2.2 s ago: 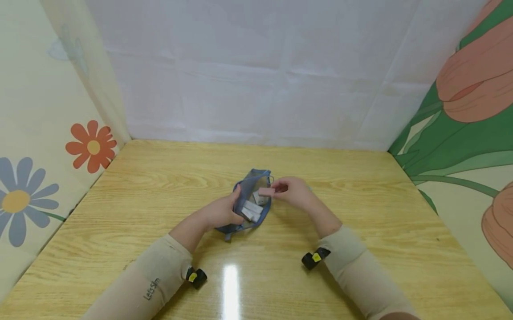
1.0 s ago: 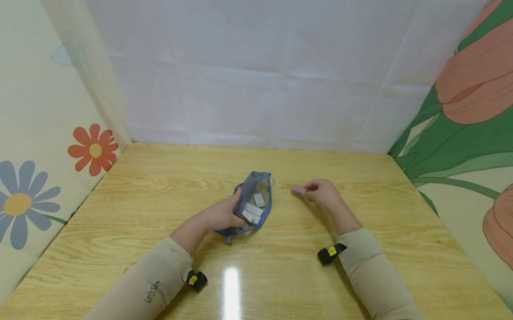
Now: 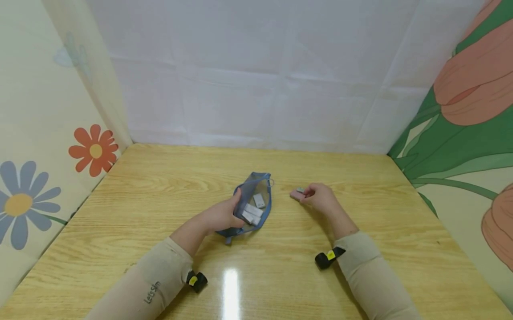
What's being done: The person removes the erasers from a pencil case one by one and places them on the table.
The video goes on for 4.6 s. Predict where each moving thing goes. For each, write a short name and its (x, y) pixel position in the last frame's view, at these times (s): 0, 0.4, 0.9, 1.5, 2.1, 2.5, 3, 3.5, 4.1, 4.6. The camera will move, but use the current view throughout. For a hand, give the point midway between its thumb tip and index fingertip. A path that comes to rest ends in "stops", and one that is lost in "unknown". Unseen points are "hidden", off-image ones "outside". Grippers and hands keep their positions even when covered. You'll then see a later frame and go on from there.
small white eraser: (249, 215) (249, 215) (249, 215) (249, 215) (249, 215) (247, 214) (248, 215) (249, 213) (257, 209) (284, 192)
right hand: (294, 198) (293, 199) (289, 195) (273, 193) (245, 212) (240, 219) (241, 220) (245, 216) (254, 210) (279, 194)

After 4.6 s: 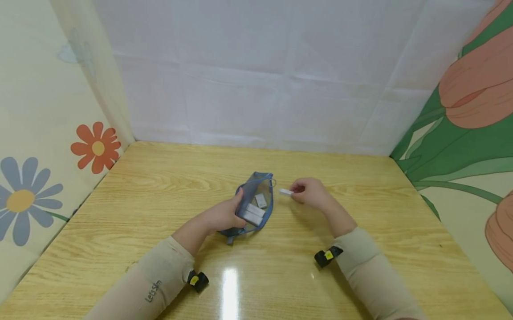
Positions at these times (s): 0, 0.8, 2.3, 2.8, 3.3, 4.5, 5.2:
small white eraser: (286, 192) (305, 192) (307, 194) (310, 195) (310, 196) hidden (311, 197)
right hand: (282, 195) (303, 194) (304, 197) (308, 198) (307, 199) (278, 193) (258, 199)

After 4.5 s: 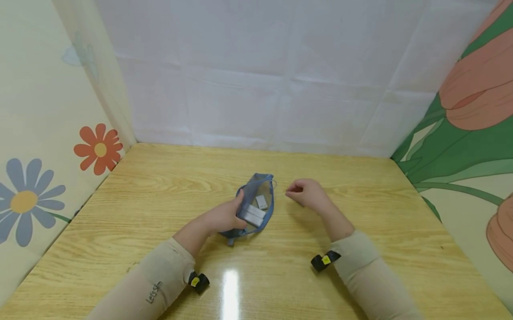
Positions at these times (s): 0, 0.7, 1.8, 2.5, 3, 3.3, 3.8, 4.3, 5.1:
wide grey-white eraser: (261, 202) (261, 202) (260, 200) (262, 201) (264, 202) (269, 201) (282, 192) (306, 193) (317, 205)
right hand: (278, 194) (259, 200) (254, 206) (258, 205) (260, 204) (264, 202) (279, 195) (303, 194) (314, 205)

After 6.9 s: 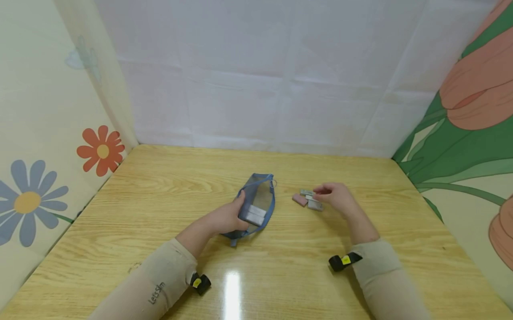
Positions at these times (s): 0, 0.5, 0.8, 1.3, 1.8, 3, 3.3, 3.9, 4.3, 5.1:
long white eraser: (257, 212) (257, 212) (257, 212) (257, 211) (258, 211) (272, 205) (284, 201) (300, 205) stops
right hand: (305, 194) (273, 198) (260, 207) (254, 212) (255, 211) (273, 206) (285, 202) (300, 206) stops

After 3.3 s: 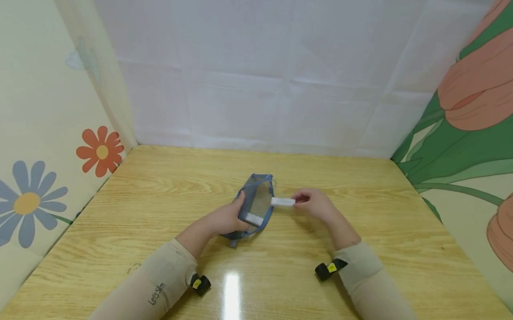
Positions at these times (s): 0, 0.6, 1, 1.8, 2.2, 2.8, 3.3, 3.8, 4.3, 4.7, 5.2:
long white eraser: (283, 202) (299, 205) (301, 208) stops
long white eraser: (254, 219) (254, 219) (254, 219) (254, 219) (254, 219) (254, 219) (254, 219) (254, 219) (255, 218) (259, 215) (278, 201)
right hand: (284, 203) (299, 207) (301, 208) (302, 207) (298, 203) (277, 203) (255, 213) (249, 222) (250, 223) (258, 217) (277, 205)

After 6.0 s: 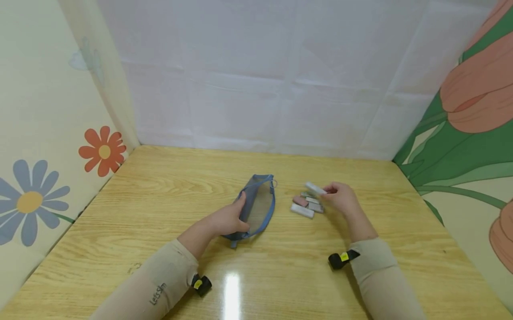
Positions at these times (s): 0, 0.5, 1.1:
long white eraser: (316, 189) (321, 194) (322, 198)
right hand: (314, 193) (320, 199) (319, 205)

